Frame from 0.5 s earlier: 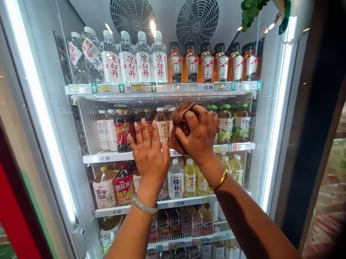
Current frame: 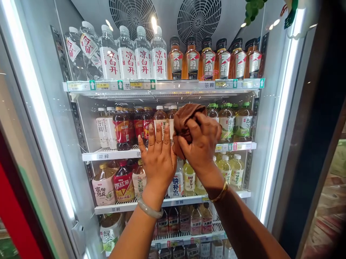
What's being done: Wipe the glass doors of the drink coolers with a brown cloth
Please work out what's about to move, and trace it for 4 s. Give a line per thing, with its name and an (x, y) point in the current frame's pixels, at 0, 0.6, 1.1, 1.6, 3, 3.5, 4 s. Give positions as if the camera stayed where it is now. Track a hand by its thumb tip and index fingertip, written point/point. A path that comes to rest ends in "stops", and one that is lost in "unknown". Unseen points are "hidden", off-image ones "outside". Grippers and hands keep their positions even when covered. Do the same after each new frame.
brown cloth: (190, 125) (197, 131) (198, 129) (193, 131) (232, 139) (248, 149) (262, 159)
left hand: (172, 146)/(168, 126) (173, 148)/(169, 129) (172, 149)/(169, 129) (173, 149)/(171, 129) (203, 153)/(204, 134) (211, 161)/(213, 143) (214, 165)/(217, 148)
right hand: (181, 135)/(185, 123) (180, 147)/(193, 127) (185, 135)/(194, 123) (181, 138)/(189, 123) (217, 142)/(231, 129) unknown

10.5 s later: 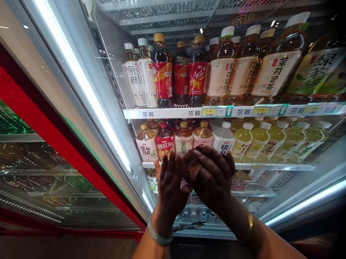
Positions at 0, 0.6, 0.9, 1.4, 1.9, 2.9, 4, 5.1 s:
brown cloth: (199, 164) (172, 179) (183, 173) (190, 180) (205, 179) (258, 178) (321, 177) (337, 185)
left hand: (189, 188)/(178, 159) (168, 189)/(151, 170) (163, 185)/(156, 174) (169, 185)/(162, 178) (177, 187)/(174, 178) (224, 190)/(231, 179) (268, 189)/(285, 175) (311, 193)/(335, 178)
right hand: (192, 176)/(194, 171) (171, 186)/(165, 183) (181, 183)/(176, 180) (187, 187)/(183, 185) (198, 187)/(197, 183) (249, 185)/(251, 183) (307, 184)/(317, 182) (328, 190)/(340, 187)

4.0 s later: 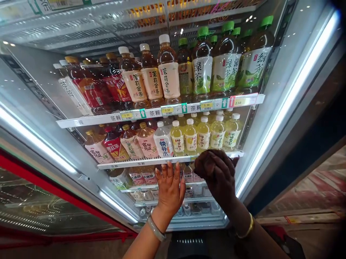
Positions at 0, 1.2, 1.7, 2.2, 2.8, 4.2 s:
brown cloth: (210, 164) (228, 169) (231, 173) (225, 180) (215, 173) (206, 179)
left hand: (181, 178)/(178, 165) (214, 178)/(216, 164) (214, 182)/(217, 168) (208, 184)/(210, 168) (200, 184)/(201, 168) (192, 186)/(191, 171)
right hand: (203, 170)/(204, 168) (224, 174)/(228, 170) (228, 176)/(230, 173) (225, 185)/(222, 182) (214, 180)/(212, 178) (205, 185)/(202, 184)

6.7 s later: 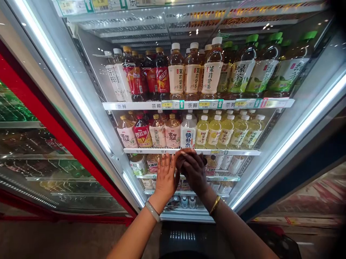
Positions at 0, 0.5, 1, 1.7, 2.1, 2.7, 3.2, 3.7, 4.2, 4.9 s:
brown cloth: (186, 160) (167, 163) (156, 163) (141, 169) (132, 167) (100, 164) (85, 144) (72, 130) (84, 135) (70, 129)
left hand: (176, 170)/(174, 157) (158, 171)/(153, 158) (146, 171)/(140, 158) (131, 175)/(126, 161) (117, 176)/(108, 162) (92, 167)/(83, 153) (84, 150)/(70, 135) (76, 141)/(63, 126) (89, 148)/(63, 133) (74, 133)/(44, 110)
right hand: (186, 166)/(181, 164) (167, 169)/(163, 167) (156, 170)/(150, 166) (141, 175)/(135, 173) (131, 173)/(124, 169) (101, 167)/(91, 164) (87, 153)/(78, 150) (64, 142)/(65, 137) (85, 141)/(79, 135) (71, 134)/(60, 125)

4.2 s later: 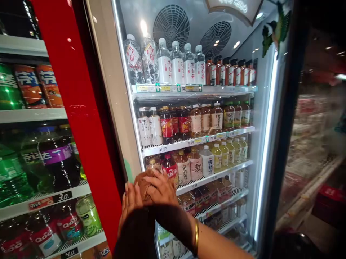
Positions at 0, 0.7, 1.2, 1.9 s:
brown cloth: (147, 186) (147, 180) (130, 151) (147, 205)
left hand: (147, 203)/(138, 188) (141, 186)/(131, 165) (126, 165)/(113, 137) (138, 222)/(127, 197)
right hand: (148, 193)/(144, 187) (147, 185)/(138, 178) (136, 157)/(121, 149) (150, 213)/(139, 210)

